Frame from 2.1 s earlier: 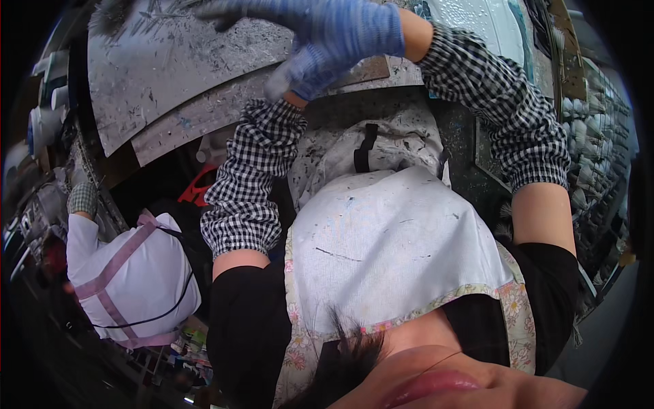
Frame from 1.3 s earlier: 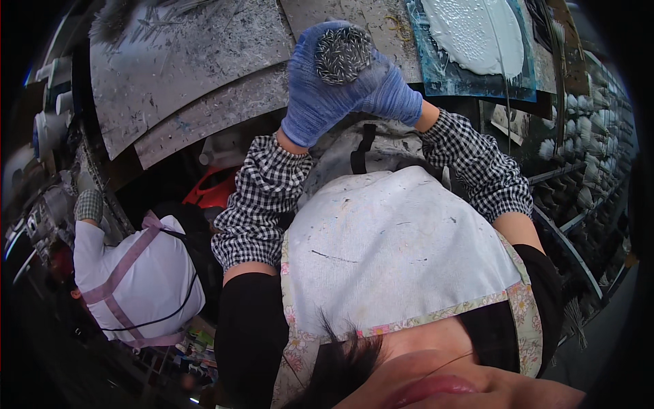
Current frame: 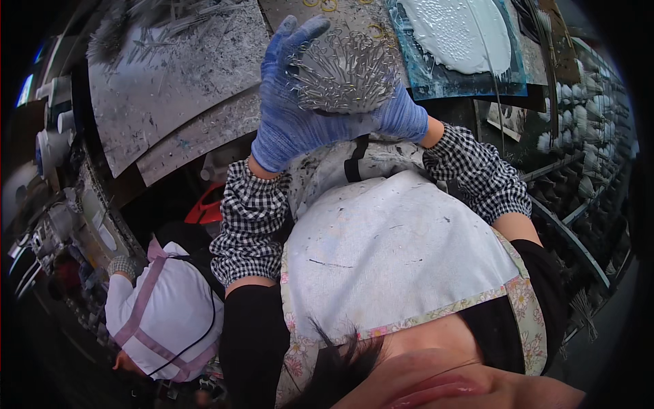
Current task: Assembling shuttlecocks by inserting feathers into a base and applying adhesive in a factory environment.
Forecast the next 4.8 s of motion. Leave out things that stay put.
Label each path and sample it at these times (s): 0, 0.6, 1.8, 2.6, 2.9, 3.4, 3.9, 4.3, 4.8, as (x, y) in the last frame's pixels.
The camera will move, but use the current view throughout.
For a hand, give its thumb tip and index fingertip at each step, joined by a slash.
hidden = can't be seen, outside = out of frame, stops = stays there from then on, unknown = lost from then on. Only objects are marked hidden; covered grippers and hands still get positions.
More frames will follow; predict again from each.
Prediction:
bundle of thin gray sticks: (343, 72) (346, 100) hidden (339, 68) (301, 43) (341, 56) (319, 100) (331, 88) (347, 52)
yellow rubber band: hidden hidden hidden hidden (348, 42) (325, 56) (308, 100) (317, 59) (348, 51)
left hand: (369, 115)/(327, 27) (375, 77)/(371, 50) (345, 62)/(331, 48) (355, 62)/(350, 54) (333, 48)/(327, 43) (360, 79)/(345, 62) (366, 107)/(358, 81) (354, 79)/(356, 62) (357, 54)/(336, 18)
right hand: (335, 124)/(322, 81) (342, 119)/(316, 20) (250, 92)/(227, 69) (357, 4)/(360, 1) (360, 42)/(352, 35) (328, 85)/(314, 33) (308, 115)/(273, 69) (358, 35)/(335, 24) (358, 69)/(348, 13)

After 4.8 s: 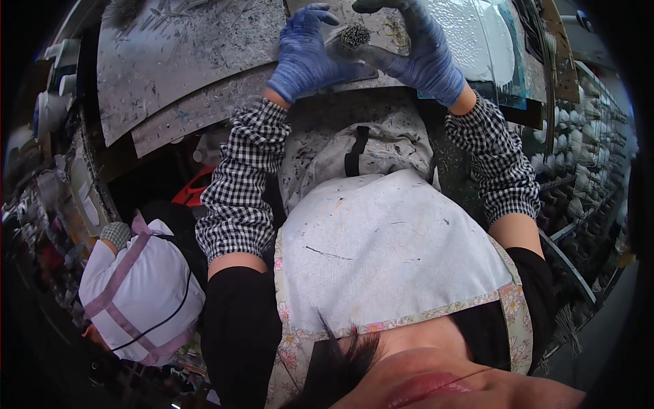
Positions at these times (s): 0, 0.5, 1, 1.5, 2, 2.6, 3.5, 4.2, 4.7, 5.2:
bundle of thin gray sticks: (353, 43) hidden hidden hidden hidden hidden hidden (482, 38) (329, 43) (350, 48)
yellow rubber band: (354, 43) hidden hidden hidden hidden hidden hidden (484, 39) hidden hidden
left hand: (361, 49)/(345, 11) (388, 19)/(362, 17) (374, 31)/(366, 14) (522, 54)/(504, 36) (511, 53)/(489, 40) unknown
right hand: (363, 58)/(361, 4) (314, 51)/(306, 26) (301, 76)/(291, 42) (456, 35)/(459, 13) (437, 32)/(454, 11) (439, 35)/(449, 14) (432, 40)/(443, 17) (459, 25)/(468, 17) (369, 124)/(367, 97) (363, 132)/(347, 111)

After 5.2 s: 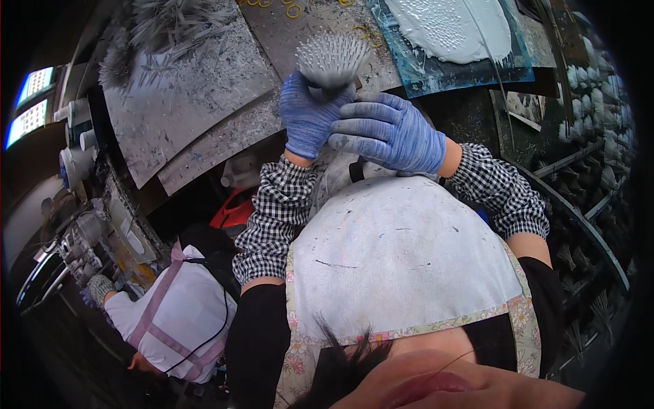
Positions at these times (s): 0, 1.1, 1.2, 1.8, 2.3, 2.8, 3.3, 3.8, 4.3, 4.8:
bundle of thin gray sticks: (331, 63) hidden hidden hidden hidden (455, 23) (304, 67) (315, 77) (306, 78) (329, 69)
yellow rubber band: hidden hidden hidden hidden hidden (456, 28) (391, 40) (327, 62) (274, 89) (314, 41)
left hand: (349, 87)/(323, 69) (494, 19)/(467, 11) (498, 20)/(470, 12) (495, 28)/(466, 17) (495, 31)/(468, 19) (394, 29)/(420, 43) (291, 74)/(309, 57) (292, 89)/(313, 67) (301, 95)/(277, 76) (336, 48)/(332, 36)
right hand: (357, 148)/(332, 136) (429, 18)/(412, 1) (426, 19)/outside (423, 27)/outside (422, 29)/(418, 0) (414, 19)/outside (365, 145)/(348, 135) (365, 131)/(359, 124) (378, 129)/(373, 124) (361, 94)/(356, 80)

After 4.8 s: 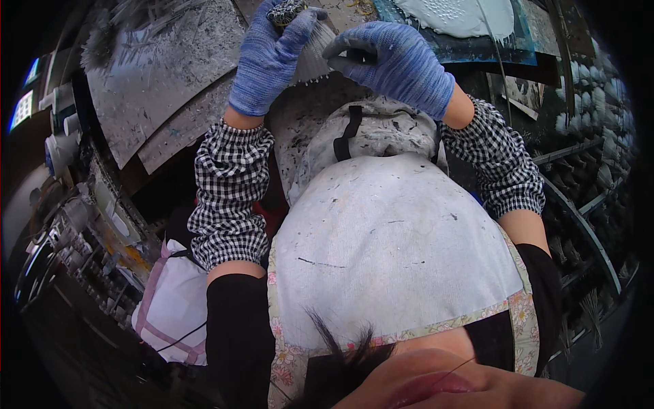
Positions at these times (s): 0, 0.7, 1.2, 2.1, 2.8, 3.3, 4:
bundle of thin gray sticks: (302, 41) outside (430, 1) outside hidden hidden (301, 32)
left hand: (310, 18)/(308, 8) outside (435, 4)/outside outside outside (417, 1)/outside (266, 53)/(316, 35)
right hand: (336, 66)/(332, 52) (368, 12)/(369, 1) (423, 11)/(422, 4) (421, 5)/outside (419, 2)/outside (406, 8)/(414, 3) (433, 134)/(439, 124)

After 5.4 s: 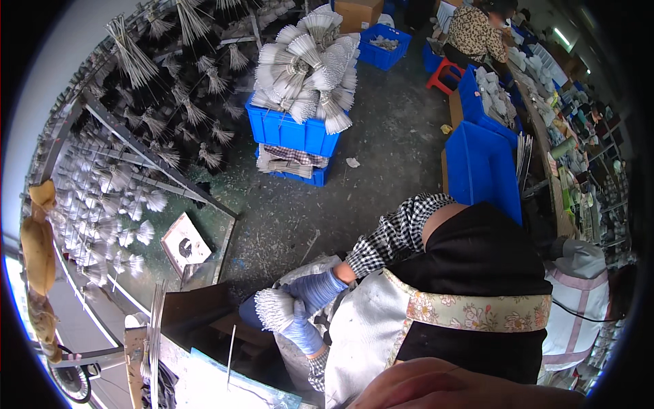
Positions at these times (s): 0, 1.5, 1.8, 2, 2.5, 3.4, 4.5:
bundle of thin gray sticks: hidden outside outside outside (321, 380) (281, 294) hidden
right hand: (295, 316)/(282, 309) (333, 342)/(324, 342) (351, 349)/(343, 351) (350, 345)/(342, 348) (333, 353)/(315, 356) unknown

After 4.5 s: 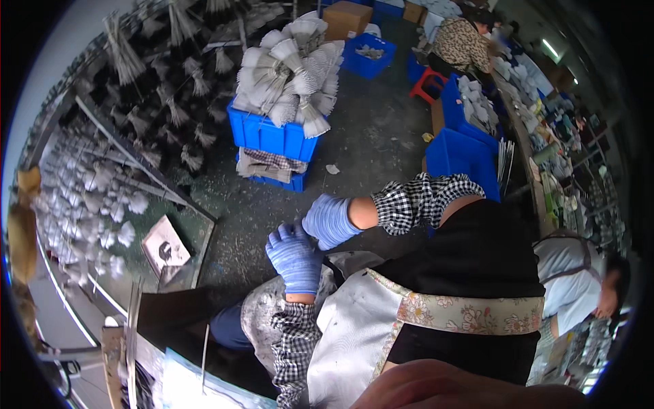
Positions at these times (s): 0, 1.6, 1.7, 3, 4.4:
left hand: (310, 243)/(295, 222) outside outside unknown

